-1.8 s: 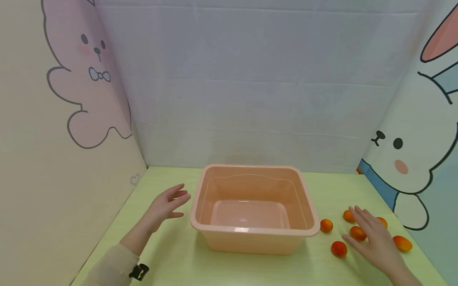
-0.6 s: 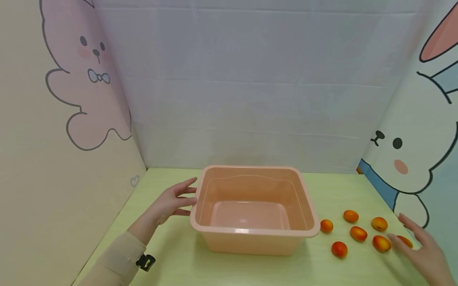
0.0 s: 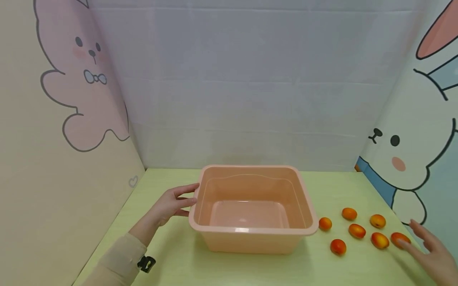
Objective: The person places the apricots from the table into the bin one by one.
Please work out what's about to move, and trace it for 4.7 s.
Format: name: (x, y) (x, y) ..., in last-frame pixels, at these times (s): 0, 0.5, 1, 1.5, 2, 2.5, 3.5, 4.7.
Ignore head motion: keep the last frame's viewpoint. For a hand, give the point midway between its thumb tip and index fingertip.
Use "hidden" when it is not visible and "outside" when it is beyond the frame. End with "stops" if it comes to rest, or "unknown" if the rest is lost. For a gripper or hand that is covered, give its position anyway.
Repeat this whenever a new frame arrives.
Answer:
orange-yellow apricot: (401, 240) (401, 240) (401, 241) (400, 241) (402, 235) (386, 214) (326, 149) (244, 156)
right hand: (405, 228) (402, 231) (399, 234) (397, 239) (400, 233) (386, 212) (326, 150) (242, 157)

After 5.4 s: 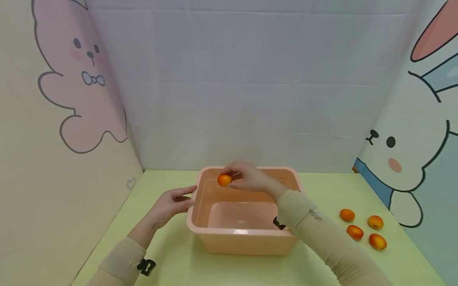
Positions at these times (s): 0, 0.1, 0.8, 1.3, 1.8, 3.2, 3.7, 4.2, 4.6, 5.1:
orange-yellow apricot: (225, 180) (224, 182) (223, 193) (224, 200) (225, 203) hidden hidden hidden hidden hidden
right hand: (223, 180) (222, 182) (221, 194) (222, 200) (223, 203) (276, 173) (312, 189) (334, 211) (338, 223) (336, 235)

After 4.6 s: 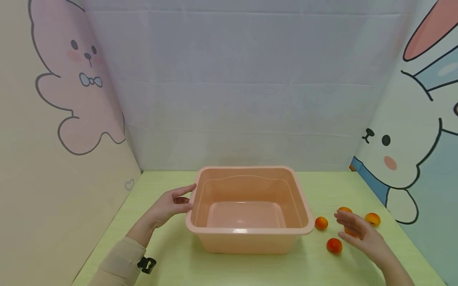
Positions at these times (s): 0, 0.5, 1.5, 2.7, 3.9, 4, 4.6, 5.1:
red-orange apricot: (334, 246) (334, 246) (334, 246) (343, 226) (318, 163) (314, 159) (281, 150) (253, 155)
right hand: (335, 220) (333, 232) (331, 243) (342, 225) (318, 164) (314, 160) (280, 150) (252, 157)

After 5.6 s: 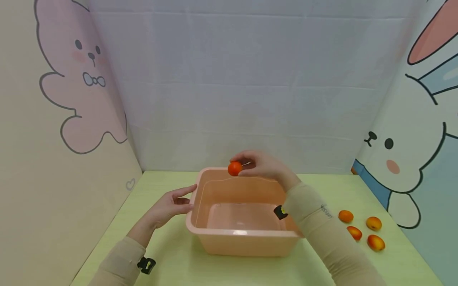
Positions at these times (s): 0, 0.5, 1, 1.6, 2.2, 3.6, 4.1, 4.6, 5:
red-orange apricot: (235, 168) (227, 184) (226, 192) (229, 201) (218, 225) stops
right hand: (233, 170) (224, 185) (224, 192) (227, 202) (227, 199) (273, 168) (302, 177) (320, 194) (339, 202)

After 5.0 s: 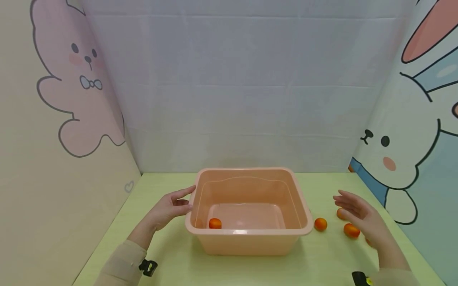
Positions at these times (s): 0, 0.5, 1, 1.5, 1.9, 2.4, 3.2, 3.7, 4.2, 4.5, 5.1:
red and yellow apricot: (374, 239) (374, 239) (374, 239) (374, 239) (374, 239) (374, 239) (374, 238) (378, 238) (380, 227) (370, 217) (340, 188)
right hand: (337, 200) (366, 210) (378, 219) (376, 225) (377, 228) (373, 231) (371, 234) (373, 237) (374, 224) (365, 215) (336, 186)

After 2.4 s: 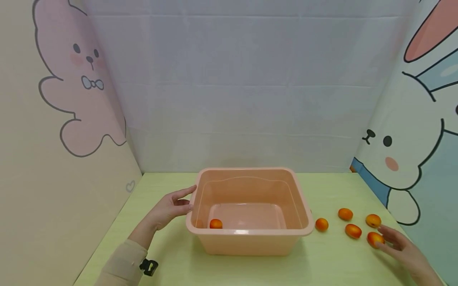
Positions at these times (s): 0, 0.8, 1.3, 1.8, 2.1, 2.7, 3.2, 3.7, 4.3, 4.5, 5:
red and yellow apricot: (376, 240) (376, 239) (380, 239) (381, 228) (372, 217) (342, 188) (319, 159) (292, 141) (257, 148) (246, 156) (228, 169)
right hand: (375, 232) (373, 234) (375, 237) (376, 224) (367, 215) (338, 186) (317, 159) (289, 141) (255, 150) (243, 158) (226, 170)

